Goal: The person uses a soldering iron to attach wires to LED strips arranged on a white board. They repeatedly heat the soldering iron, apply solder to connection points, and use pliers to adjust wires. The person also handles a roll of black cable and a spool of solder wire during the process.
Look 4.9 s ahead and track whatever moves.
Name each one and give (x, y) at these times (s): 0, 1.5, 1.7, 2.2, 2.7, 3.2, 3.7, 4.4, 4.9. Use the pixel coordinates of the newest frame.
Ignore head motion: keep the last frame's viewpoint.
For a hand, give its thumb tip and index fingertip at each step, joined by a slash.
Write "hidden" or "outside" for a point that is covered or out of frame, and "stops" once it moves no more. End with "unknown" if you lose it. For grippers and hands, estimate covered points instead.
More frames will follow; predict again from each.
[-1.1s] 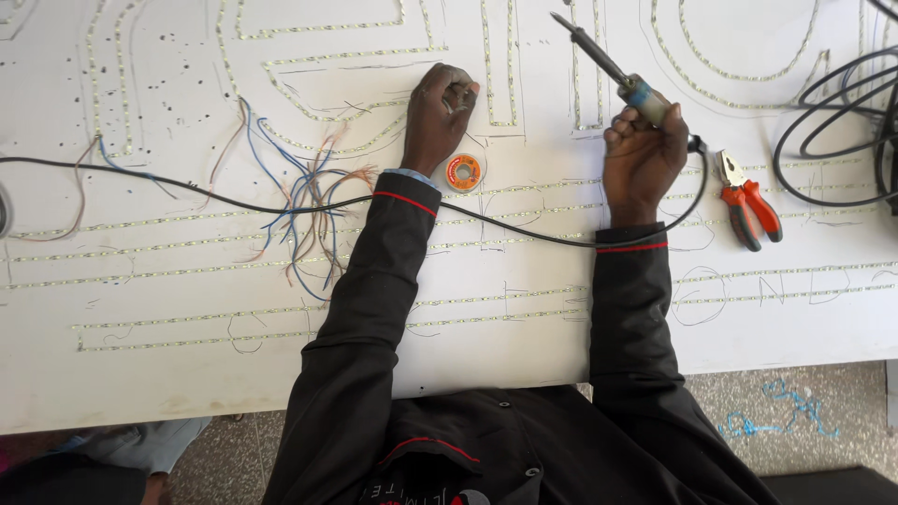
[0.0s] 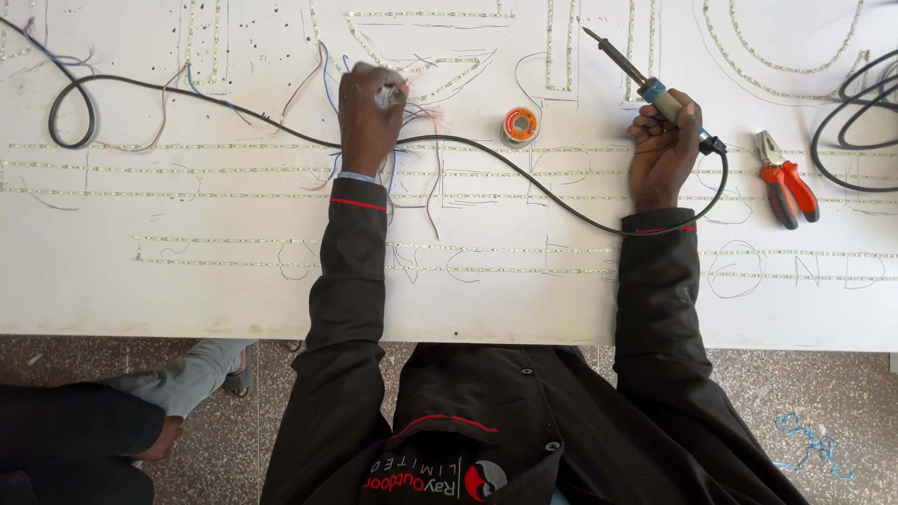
blue-handled soldering iron: (650, 88) (650, 70) (647, 65) (668, 59) (659, 60) (648, 62) (646, 63) stops
thin strand of solder wire: (386, 95) (541, 65) (544, 62) (499, 46) (532, 68) (544, 60) (542, 69) (544, 56) (546, 58)
left hand: (393, 97)/(399, 91) (523, 79)/(527, 80) (532, 74)/(531, 74) (499, 51)/(496, 11) (521, 74)/(530, 67) (526, 77)/(529, 73) (525, 86)/(529, 82) (530, 72)/(531, 70) (531, 75)/(533, 72)
right hand: (688, 108)/(671, 96) (684, 64)/(668, 70) (677, 61)/(662, 69) (700, 64)/(684, 64) (694, 62)/(678, 63) (683, 57)/(664, 68) (682, 60)/(665, 65) (676, 61)/(662, 66) (675, 61)/(660, 67)

